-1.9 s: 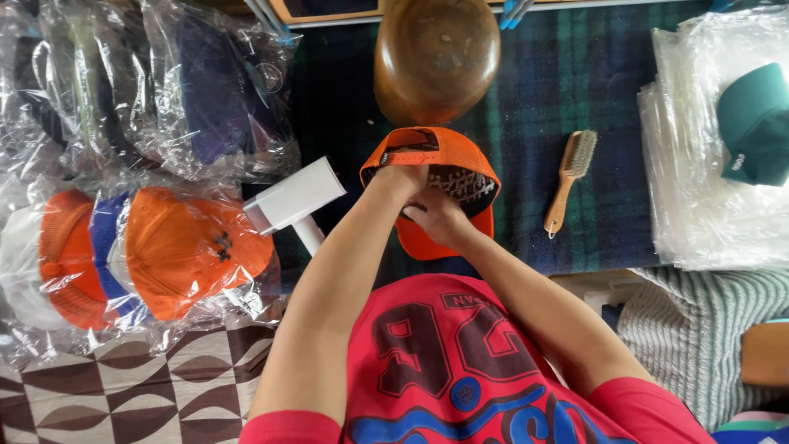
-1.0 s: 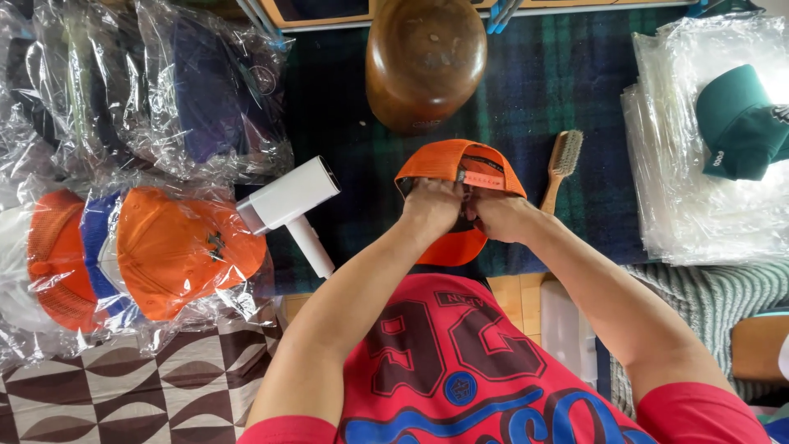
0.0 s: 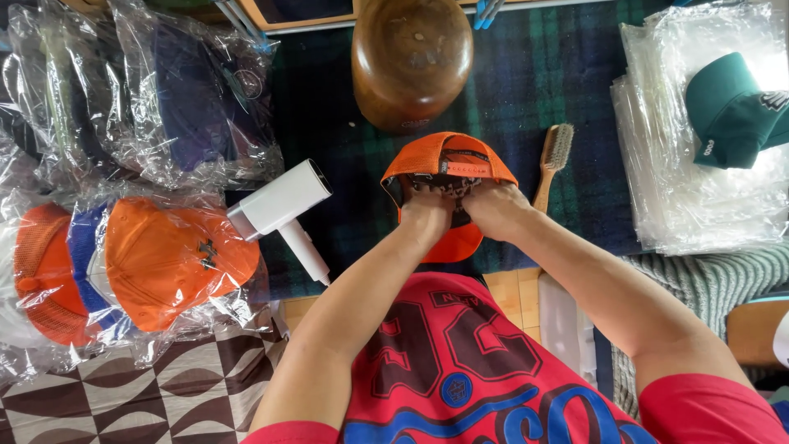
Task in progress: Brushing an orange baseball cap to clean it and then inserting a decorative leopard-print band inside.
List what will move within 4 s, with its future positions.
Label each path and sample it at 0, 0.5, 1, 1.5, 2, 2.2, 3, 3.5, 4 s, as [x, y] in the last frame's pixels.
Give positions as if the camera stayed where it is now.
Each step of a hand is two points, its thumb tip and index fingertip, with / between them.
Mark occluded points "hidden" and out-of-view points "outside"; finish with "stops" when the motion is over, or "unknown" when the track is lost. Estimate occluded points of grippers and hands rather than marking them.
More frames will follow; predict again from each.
orange mesh baseball cap: [449, 190] [441, 187] [438, 191] [429, 201] [430, 202] [435, 200] [462, 197] [415, 61] [411, 76]
left hand: [446, 195]/[442, 208] [436, 222]/[414, 204] [440, 226]/[407, 197] [430, 235]/[402, 209] [414, 196]/[408, 204] [421, 226]/[419, 227] [438, 164]/[445, 124] [375, 0]/outside [340, 6]/[350, 10]
right hand: [474, 216]/[476, 212] [482, 197]/[485, 196] [460, 204]/[475, 196] [443, 228]/[452, 200] [446, 205]/[458, 200] [418, 204]/[449, 194] [467, 171]/[453, 139] [460, 6]/outside [452, 75]/[450, 58]

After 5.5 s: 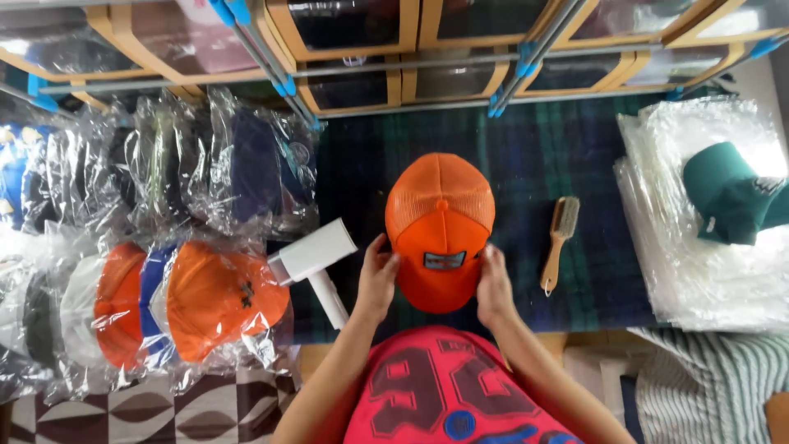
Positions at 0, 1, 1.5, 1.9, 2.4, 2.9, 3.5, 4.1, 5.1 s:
wooden bristle brush: [558, 241] [558, 241] [561, 224] [551, 222] [492, 174] [493, 195] [486, 203] [512, 223] [486, 210]
left hand: [396, 254]/[383, 238] [430, 158]/[434, 154] [389, 170]/[376, 153] [456, 237]/[402, 193] [459, 230]/[404, 190] [454, 226]/[413, 185] [425, 189]/[431, 166] [419, 183]/[429, 161] [420, 184]/[430, 162]
right hand: [489, 246]/[480, 244] [455, 169]/[458, 161] [523, 206]/[531, 209] [542, 250]/[558, 242] [504, 194]/[505, 166] [502, 200]/[500, 197] [495, 227]/[500, 202] [518, 249]/[527, 225] [497, 232]/[500, 210]

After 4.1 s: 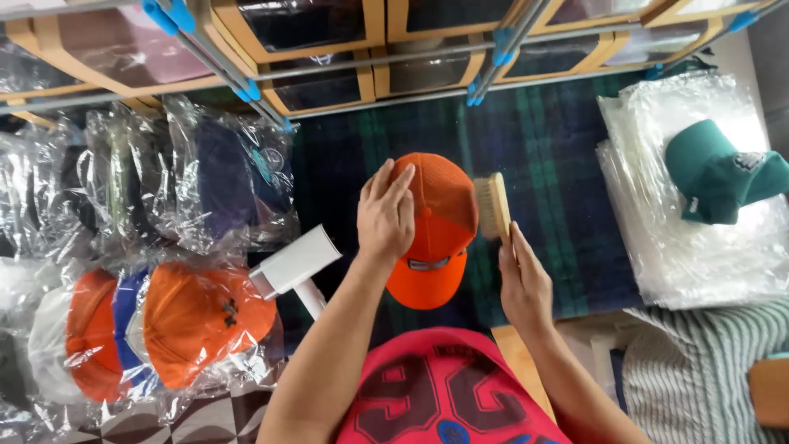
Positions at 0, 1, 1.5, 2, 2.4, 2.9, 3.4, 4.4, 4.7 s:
wooden bristle brush: [499, 222] [473, 210] [501, 224] [494, 246] [482, 219] [471, 171] [420, 168] [409, 143] [387, 159]
left hand: [401, 190]/[410, 166] [402, 190]/[411, 166] [399, 194]/[406, 168] [401, 191]/[408, 165] [403, 193]/[410, 167] [401, 192]/[384, 159] [436, 202]/[430, 192] [400, 159]/[389, 162] [375, 169]/[375, 168]
right hand: [506, 251]/[515, 226] [484, 235]/[486, 212] [506, 242]/[509, 229] [499, 266]/[500, 252] [489, 246]/[494, 225] [480, 180]/[481, 175] [436, 223]/[439, 188] [420, 237]/[417, 226] [421, 237]/[417, 226]

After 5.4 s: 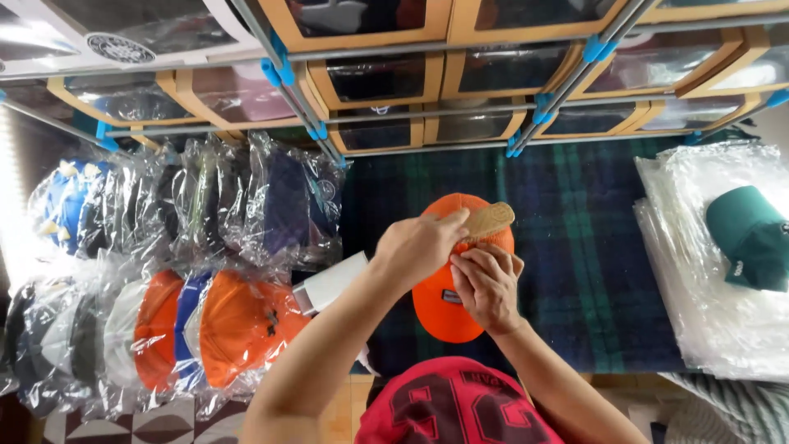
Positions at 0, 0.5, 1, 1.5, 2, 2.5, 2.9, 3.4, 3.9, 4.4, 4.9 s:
wooden bristle brush: [475, 226] [428, 238] [397, 266] [396, 272] [431, 237] [427, 244] [414, 211] [474, 219] [460, 186] [397, 270] [408, 280]
left hand: [454, 233]/[469, 211] [421, 263]/[408, 232] [397, 282]/[385, 260] [401, 284]/[389, 271] [415, 263]/[420, 237] [418, 266]/[412, 242] [408, 230]/[401, 205] [457, 234]/[463, 212] [450, 194]/[452, 191] [398, 295]/[384, 270] [408, 316]/[394, 288]
right hand: [453, 268]/[453, 256] [478, 225]/[481, 212] [478, 224]/[481, 201] [480, 220]/[484, 200] [487, 223]/[490, 207] [487, 219]/[488, 205] [491, 222]/[490, 216] [514, 228]/[511, 227] [513, 228]/[508, 225] [503, 224]/[494, 217] [488, 218]/[488, 205]

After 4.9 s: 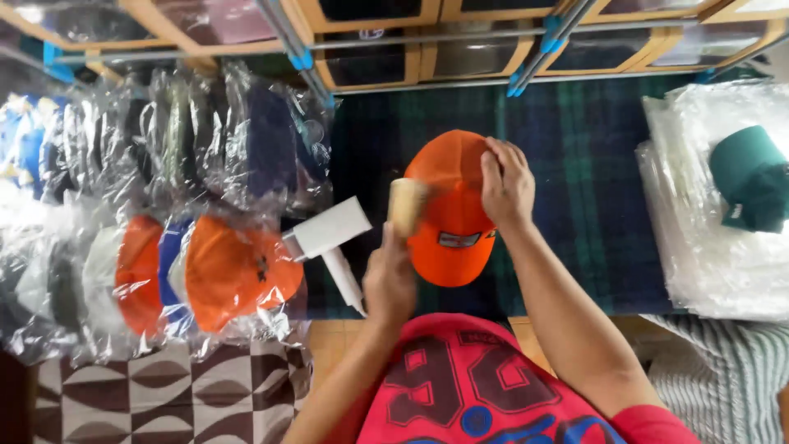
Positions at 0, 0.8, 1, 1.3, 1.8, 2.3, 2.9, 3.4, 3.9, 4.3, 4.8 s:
wooden bristle brush: [402, 220] [403, 261] [426, 266] [431, 277] [531, 260] [486, 282] [428, 268] [470, 250] [538, 207] [550, 214] [554, 226]
left hand: [402, 257]/[388, 228] [436, 273]/[424, 265] [383, 265]/[391, 260] [373, 250]/[415, 247] [418, 252]/[421, 255] [419, 252]/[425, 257] [401, 247]/[420, 258] [415, 254]/[421, 260] stops
right hand: [488, 154]/[488, 140] [435, 295]/[431, 282] [444, 283]/[450, 271] [444, 292]/[456, 291] [534, 281]/[541, 275] [500, 299]/[506, 288] [441, 277]/[457, 273] [486, 256]/[496, 254] [539, 233]/[546, 240] [551, 235]/[559, 238] [556, 247]/[565, 249]

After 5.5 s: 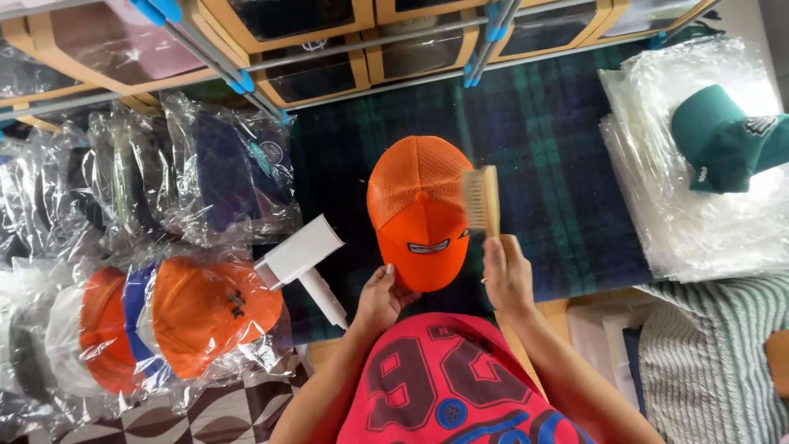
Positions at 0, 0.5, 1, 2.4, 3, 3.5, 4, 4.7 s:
wooden bristle brush: [487, 218] [462, 238] [412, 259] [413, 231] [345, 188] [360, 161] [345, 147] [448, 159]
left hand: [391, 266]/[397, 270] [411, 282]/[413, 265] [420, 270]/[426, 292] [398, 244]/[390, 245] [336, 201]/[339, 224] [353, 169]/[346, 191] [335, 161]/[333, 176] [420, 224]/[391, 196]
right hand: [495, 238]/[489, 251] [466, 265]/[471, 267] [468, 191]/[461, 184] [437, 154]/[431, 136] [457, 139]/[444, 132] [457, 144]/[448, 147] [460, 130]/[456, 137] [466, 180]/[464, 159]

